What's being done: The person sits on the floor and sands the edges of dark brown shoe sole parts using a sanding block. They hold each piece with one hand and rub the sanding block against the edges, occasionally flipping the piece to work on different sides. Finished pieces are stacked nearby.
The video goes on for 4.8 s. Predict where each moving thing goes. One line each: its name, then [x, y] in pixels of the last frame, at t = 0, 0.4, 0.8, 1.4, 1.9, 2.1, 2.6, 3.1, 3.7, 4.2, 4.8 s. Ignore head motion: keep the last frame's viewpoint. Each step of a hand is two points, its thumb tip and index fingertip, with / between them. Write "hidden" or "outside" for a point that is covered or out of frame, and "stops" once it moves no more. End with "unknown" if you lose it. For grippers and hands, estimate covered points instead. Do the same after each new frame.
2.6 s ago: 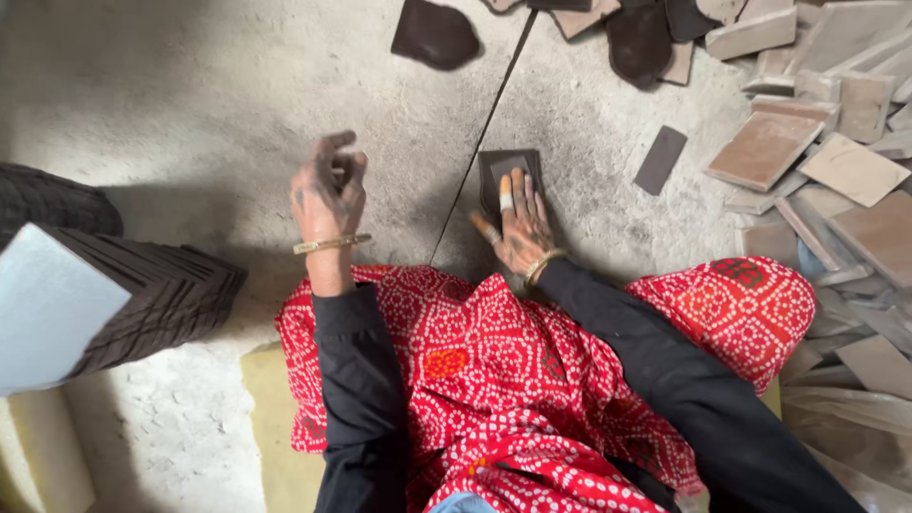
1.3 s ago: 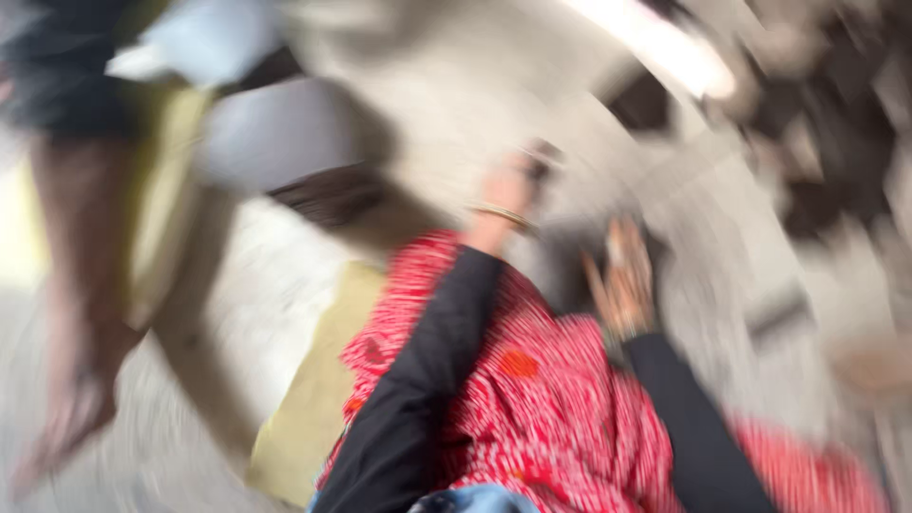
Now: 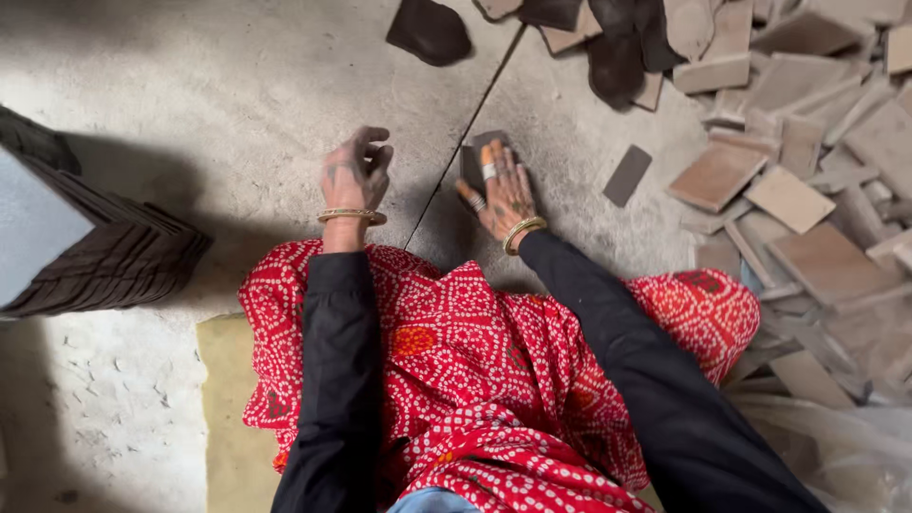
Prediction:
grey rectangular sanding block: [493, 157] [506, 177] [472, 177] [472, 164] [503, 165] [464, 161] [488, 153] [469, 193] [502, 187] [499, 164] [472, 206]
left hand: [386, 150]/[385, 133] [387, 136]/[383, 119] [383, 137]/[379, 120] [386, 145]/[384, 128] [382, 138]/[378, 119] [386, 144]/[383, 126] [385, 152]/[383, 132] [385, 154]/[384, 135] [410, 173]/[408, 153] [406, 168]/[403, 144] [419, 185]/[419, 147]
right hand: [459, 196]/[487, 152] [465, 204]/[506, 162] [442, 216]/[470, 165] [448, 211]/[468, 156] [451, 189]/[488, 152] [437, 200]/[466, 159] [452, 201]/[472, 152] [447, 230]/[459, 173] [465, 205]/[500, 171] [446, 194]/[495, 154] [449, 226]/[472, 181]

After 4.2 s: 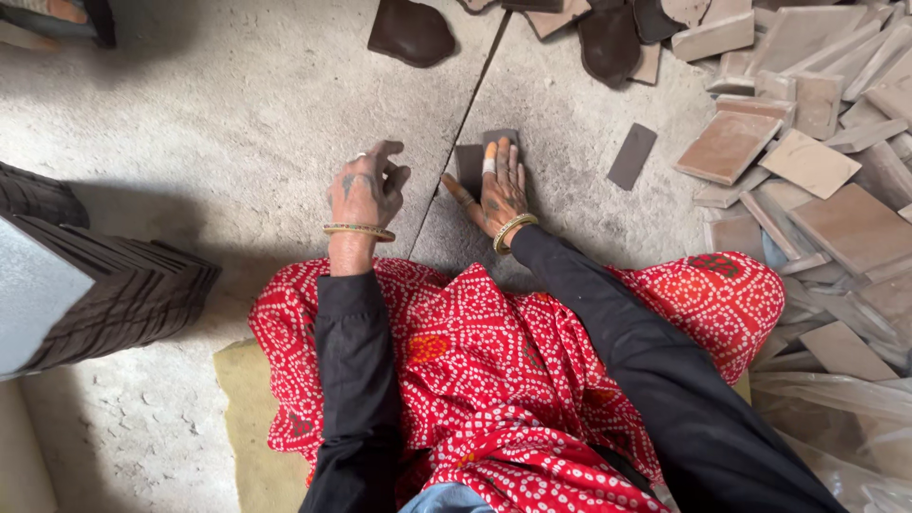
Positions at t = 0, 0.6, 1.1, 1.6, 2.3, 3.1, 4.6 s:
grey rectangular sanding block: [500, 155] [477, 201] [488, 200] [474, 186] [462, 190] [475, 182] [463, 196]
left hand: [405, 172]/[399, 148] [421, 186]/[416, 148] [458, 207]/[463, 127] [439, 220]/[408, 177] [424, 187]/[407, 161] [341, 164]/[328, 148] [363, 165]/[353, 148]
right hand: [449, 192]/[495, 145] [456, 224]/[475, 175] [468, 228]/[475, 188] [479, 217]/[469, 163] [447, 213]/[457, 160] [443, 225]/[473, 171] [448, 227]/[468, 173]

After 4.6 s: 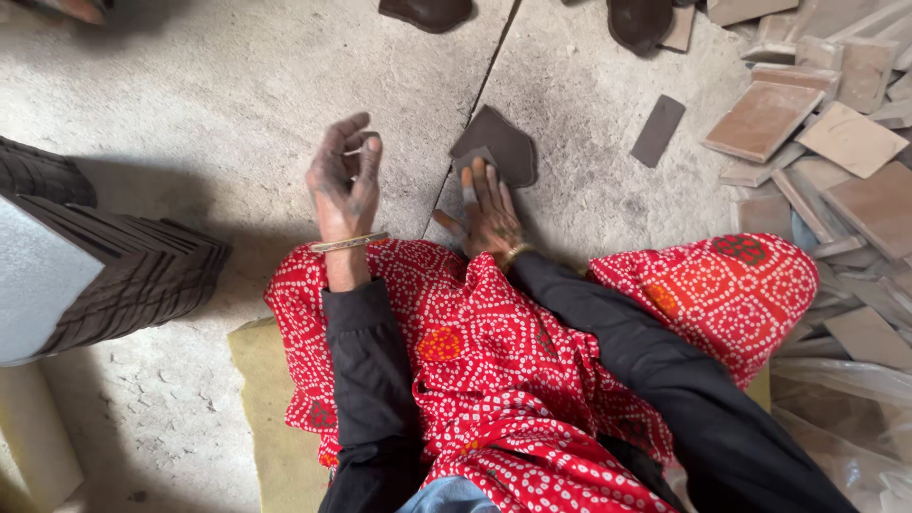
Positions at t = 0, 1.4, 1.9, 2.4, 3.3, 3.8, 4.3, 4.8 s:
dark brown shield-shaped piece: [496, 147] [497, 149] [476, 148] stops
grey rectangular sanding block: [477, 172] [489, 171] [503, 153] [504, 162] [507, 140] [521, 155] [461, 201] [490, 144]
left hand: [375, 139]/[364, 122] [446, 169]/[478, 107] [450, 191]/[430, 133] [394, 142]/[377, 120] [334, 144]/[325, 132] [385, 159]/[366, 130] [441, 176]/[438, 166] [356, 125]/[350, 109]
right hand: [461, 205]/[483, 148] [466, 205]/[483, 160] [465, 196]/[460, 158] [458, 192]/[472, 143] [485, 168]/[504, 121] [518, 152]/[518, 147] [473, 222]/[466, 171] [464, 179]/[485, 127]

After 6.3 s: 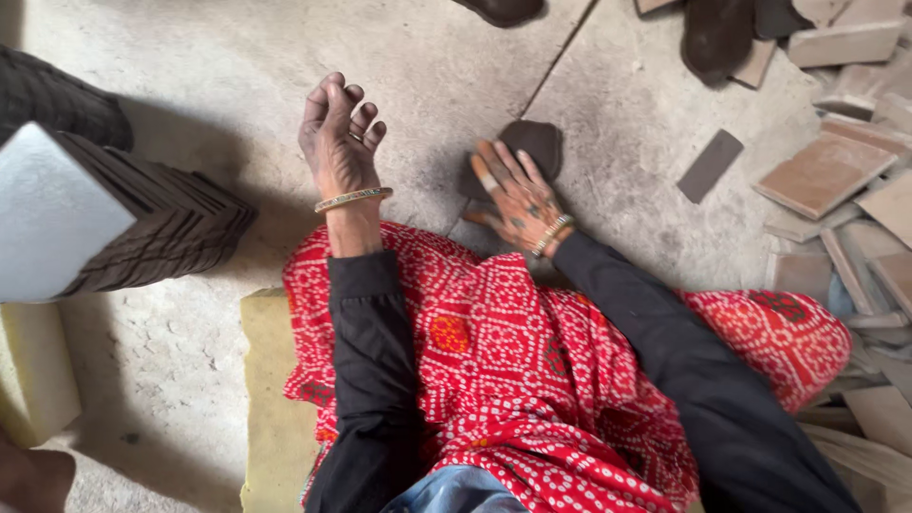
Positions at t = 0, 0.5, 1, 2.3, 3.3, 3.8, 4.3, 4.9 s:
dark brown shield-shaped piece: [523, 157] [523, 157] [523, 157] [523, 157] [502, 142] [502, 145] [505, 116] [509, 123]
grey rectangular sanding block: [492, 178] [494, 183] [548, 201] [493, 178] [504, 169] [528, 159] [530, 129] [523, 155]
left hand: [333, 86]/[338, 80] [378, 83]/[382, 79] [362, 85]/[365, 80] [384, 108]/[380, 100] [446, 153]/[451, 119] [465, 176]/[455, 145] [472, 164]/[454, 137] [478, 171]/[470, 143]
right hand: [475, 227]/[482, 162] [488, 228]/[488, 168] [518, 229]/[514, 195] [485, 208]/[477, 177] [492, 220]/[487, 180] [486, 198]/[493, 151] [508, 175]/[513, 128] [522, 187]/[530, 151]

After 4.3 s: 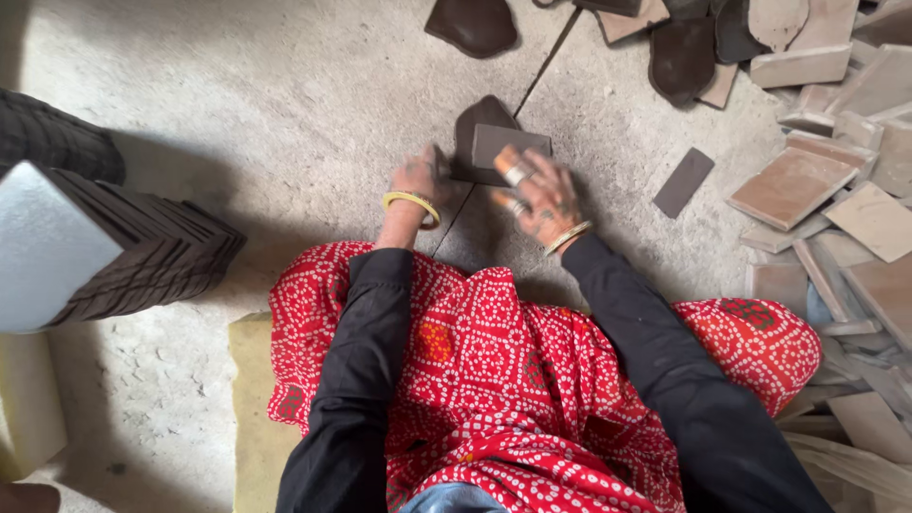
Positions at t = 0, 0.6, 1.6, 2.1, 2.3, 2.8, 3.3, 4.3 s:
dark brown shield-shaped piece: [486, 138] [491, 145] [490, 175] stops
grey rectangular sanding block: [512, 150] [506, 175] [498, 199] [489, 199] [491, 173] [473, 157] [506, 160] [477, 169]
left hand: [458, 185]/[441, 159] [464, 191]/[456, 164] [462, 201]/[441, 160] [458, 190]/[437, 170] [448, 172]/[434, 161] [421, 141]/[416, 127] [391, 111]/[381, 98] [380, 110]/[371, 96]
right hand: [493, 194]/[495, 150] [506, 206]/[513, 171] [510, 222]/[511, 190] [509, 223]/[485, 195] [512, 210]/[486, 177] [507, 194]/[478, 156] [518, 201]/[509, 151] [489, 191]/[475, 164]

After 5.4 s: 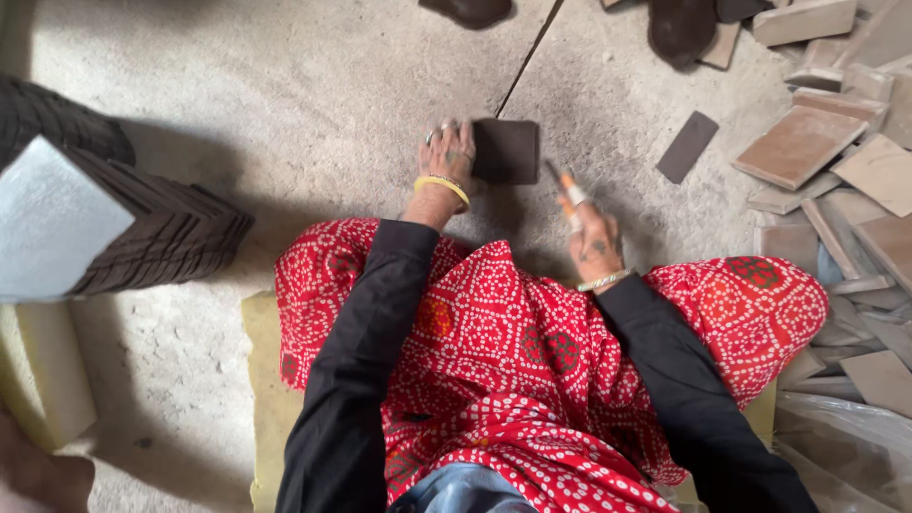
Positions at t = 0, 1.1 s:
dark brown shield-shaped piece: [503, 151] [499, 171]
grey rectangular sanding block: [557, 181] [568, 131]
left hand: [480, 189]/[465, 120] [453, 222]/[463, 176]
right hand: [571, 223]/[558, 189] [576, 170]/[570, 144]

